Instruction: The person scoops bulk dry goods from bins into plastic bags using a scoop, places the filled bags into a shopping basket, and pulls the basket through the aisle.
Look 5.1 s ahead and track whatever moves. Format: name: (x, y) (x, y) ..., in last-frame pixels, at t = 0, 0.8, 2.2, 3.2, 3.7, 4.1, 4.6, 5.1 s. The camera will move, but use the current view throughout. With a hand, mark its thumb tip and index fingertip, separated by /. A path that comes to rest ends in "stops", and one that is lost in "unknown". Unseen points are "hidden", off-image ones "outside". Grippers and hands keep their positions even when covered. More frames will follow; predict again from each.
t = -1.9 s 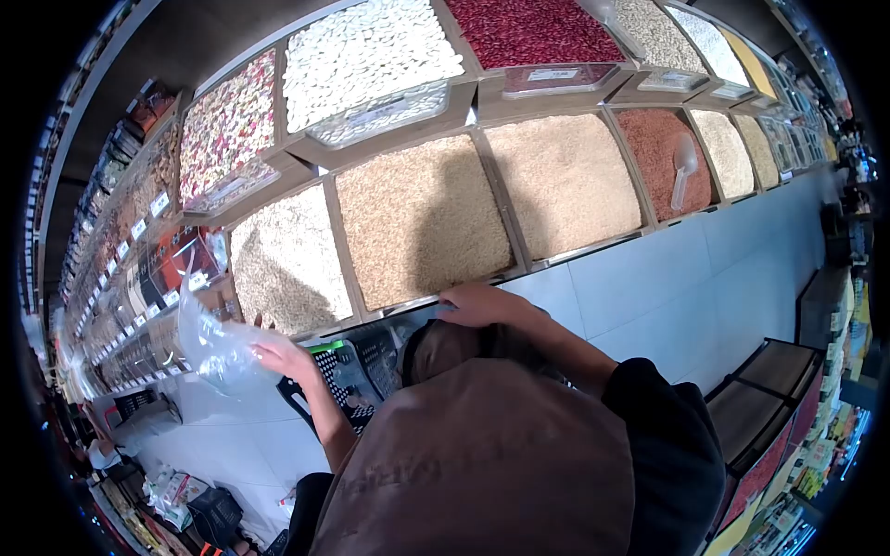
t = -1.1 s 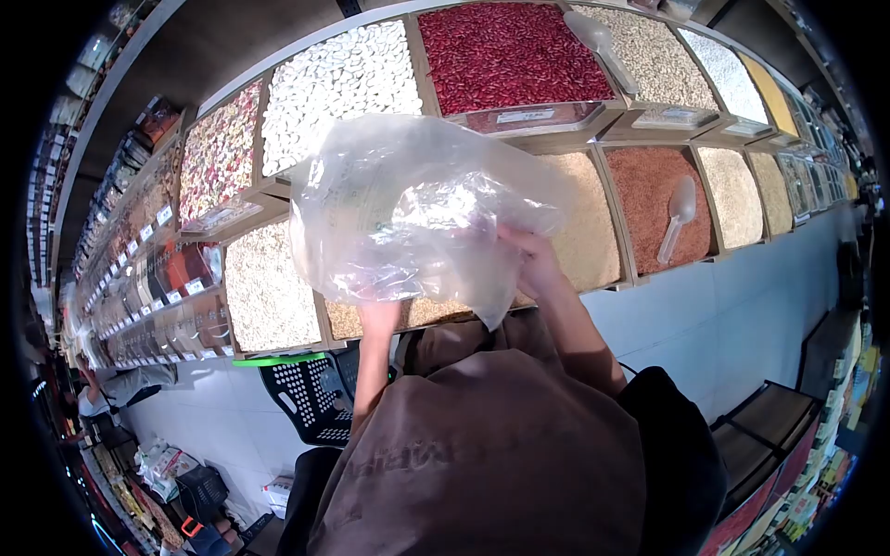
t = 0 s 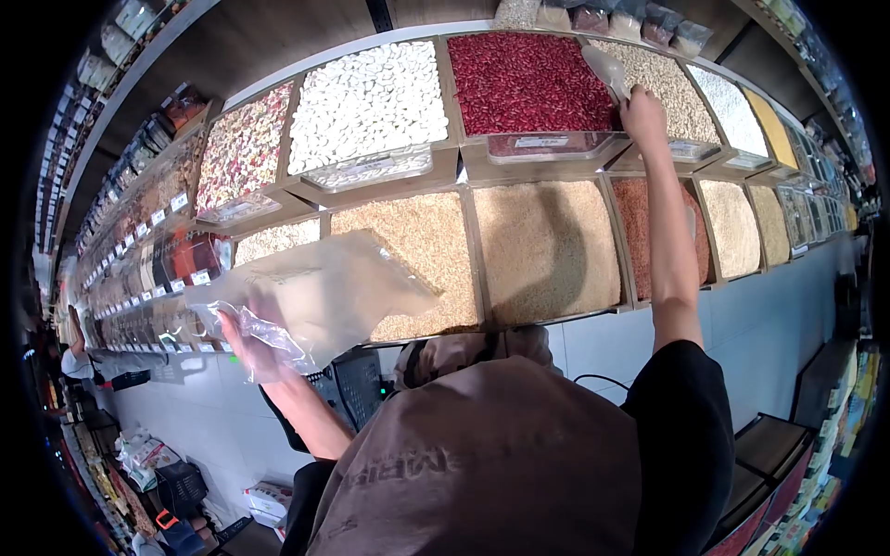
clear plastic bag: (309, 299) (373, 271) (374, 253) (388, 233) (386, 231) (389, 239) (390, 257) (387, 262)
clear plastic scoop: (608, 71) (590, 52) (416, 110) (430, 97) (428, 95) (413, 138) (398, 162) (394, 194)
left hand: (214, 316)/(230, 289) (357, 276)/(381, 284) (347, 222)/(359, 223) (359, 170)/(366, 176) (369, 166)/(372, 171) (365, 181)/(370, 185) (356, 205)/(365, 208) (359, 222)/(365, 224)
right hand: (625, 95)/(635, 91) (613, 82)/(619, 80) (423, 110)/(429, 130) (463, 101)/(457, 123) (472, 97)/(466, 120) (459, 130)/(468, 154) (441, 144)/(462, 165) (412, 184)/(459, 187)

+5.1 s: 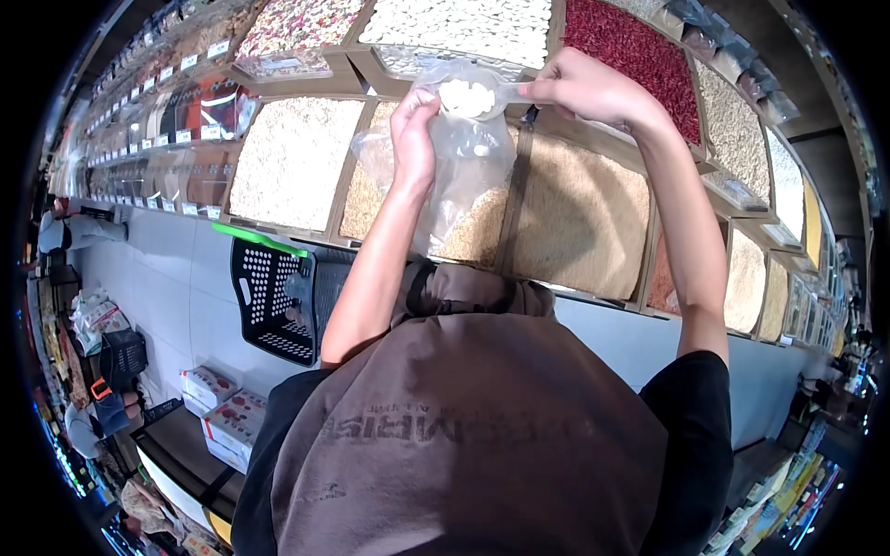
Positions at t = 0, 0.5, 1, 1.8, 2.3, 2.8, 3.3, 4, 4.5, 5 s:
clear plastic bag: (448, 156) (429, 161) (414, 150) (426, 159) (436, 162) (436, 162) (439, 160) (432, 151) (421, 156) (422, 158)
clear plastic scoop: (480, 93) (471, 98) (547, 37) (503, 28) (502, 23) (497, 16) (505, 25) (481, 80) (456, 130) (445, 134)
left hand: (434, 103)/(442, 106) (379, 105)/(390, 97) (362, 130)/(359, 138) (397, 173)/(361, 120) (397, 147)/(394, 120) (386, 120)/(387, 132) (388, 137)/(384, 146) (362, 106)/(381, 105) (348, 103)/(371, 99) (357, 111)/(380, 106)
right hand: (519, 84)/(568, 109) (536, 102)/(578, 126) (584, 53)/(613, 83) (522, 30)/(511, 46) (530, 37)/(514, 52) (534, 41)/(516, 55) (540, 48)/(521, 60) (547, 102)/(527, 125) (523, 125)/(516, 156) (506, 120)/(507, 150)

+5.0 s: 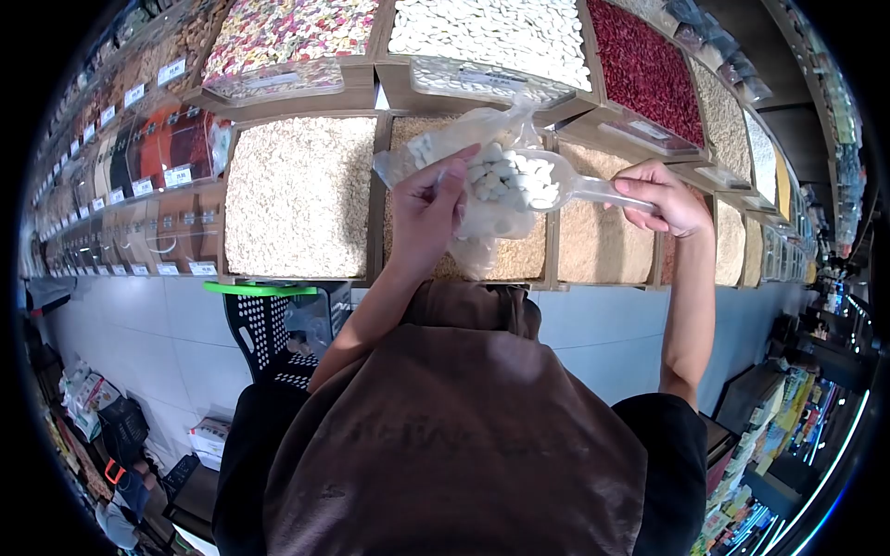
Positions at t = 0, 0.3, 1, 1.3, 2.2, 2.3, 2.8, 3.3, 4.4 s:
clear plastic scoop: (545, 182) (516, 181) (604, 63) (583, 50) (566, 42) (567, 41) (549, 32) (561, 35) (541, 155)
left hand: (460, 162)/(476, 151) (467, 165)/(483, 152) (424, 151)/(440, 140) (422, 152)/(437, 140) outside outside outside (490, 115)/(472, 110) (474, 85)/(487, 92)
right hand: (619, 179)/(612, 204) (583, 185)/(594, 206) (685, 103)/(669, 124) (633, 60)/(648, 95) (598, 45)/(592, 64) (593, 44)/(588, 62) (562, 38)/(564, 60) (597, 58)/(589, 80) (606, 160)/(625, 191)

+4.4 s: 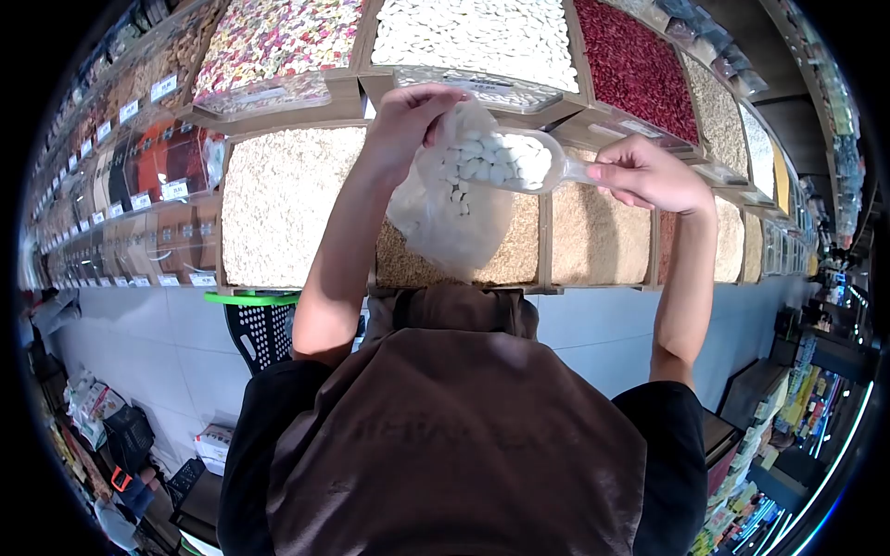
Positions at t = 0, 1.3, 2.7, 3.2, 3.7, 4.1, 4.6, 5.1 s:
clear plastic bag: (452, 195) (439, 188) (431, 164) (502, 216) (513, 306) (436, 368) (375, 387) (317, 379)
clear plastic scoop: (526, 161) (582, 29) (588, 74) (588, 74) (588, 74) (588, 74) (588, 74) hidden
left hand: (454, 95)/(468, 101) (429, 82)/(442, 91) (312, 17)/(349, 5) (483, 315)/(482, 278) (490, 389)/(493, 380) (441, 426)/(443, 417) (390, 438)/(382, 427) (325, 420)/(319, 413)
right hand: (589, 166)/(611, 196) (585, 69)/(599, 63) (516, 208)/(505, 189) (585, 262)/(557, 261) (528, 373)/(524, 347) (459, 424)/(450, 409) (397, 423)/(393, 418) (321, 396)/(321, 395)

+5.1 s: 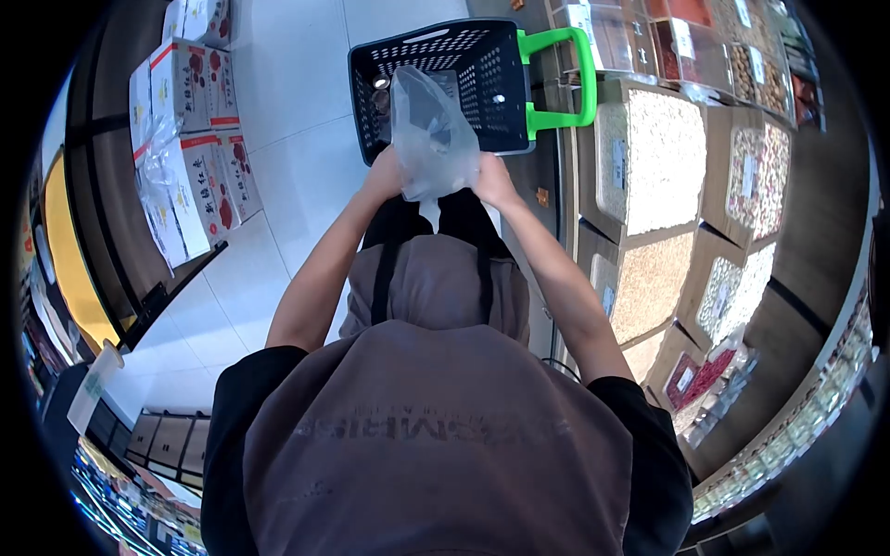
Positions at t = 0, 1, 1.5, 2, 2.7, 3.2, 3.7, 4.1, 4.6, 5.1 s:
clear plastic bag: (434, 139) (403, 167) stops
black shopping basket with green handle: (442, 90) (442, 90) (458, 62) (427, 83) (324, 224) (355, 353) (365, 394) (351, 409) (364, 417) (363, 414)
left hand: (415, 167)/(419, 157) (432, 137)/(431, 142) (583, 103)/(576, 103) (564, 109)/(553, 103) (401, 167)/(395, 159) (372, 333)/(359, 325) (333, 385)/(338, 374) (303, 409)/(300, 411) (319, 413)/(317, 410) (332, 399)/(329, 398)
right hand: (471, 169)/(464, 166) (463, 128)/(465, 130) (558, 22)/(572, 17) (535, 17)/(552, 24) (291, 139)/(308, 122) (297, 362)/(292, 351) (312, 424)/(300, 416) (305, 430)/(301, 428) (305, 433)/(309, 430) (302, 410)/(298, 406)

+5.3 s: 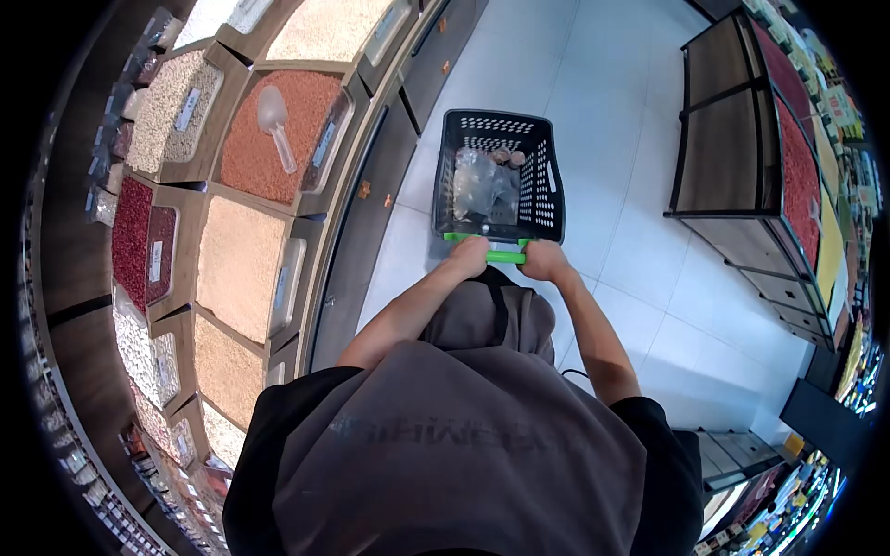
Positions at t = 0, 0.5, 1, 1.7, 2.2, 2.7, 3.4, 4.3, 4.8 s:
black shopping basket with green handle: (498, 178) (504, 183) (513, 154) (540, 119) (569, 92) (600, 66) (622, 33) (672, 19) (685, 15)
left hand: (481, 259)/(484, 255) (464, 265)/(467, 257) (473, 232)/(477, 227) (484, 180)/(486, 182) (494, 125)/(496, 120) (515, 95)/(517, 91) (575, 54)/(577, 53) (620, 20)/(624, 24) (630, 11)/(631, 15)
right hand: (522, 262)/(529, 262) (507, 274)/(518, 271) (513, 239)/(521, 238) (518, 200)/(527, 203) (531, 161)/(539, 166) (550, 132)/(556, 139) (605, 86)/(609, 91) (652, 52)/(655, 59) (673, 39)/(672, 46)

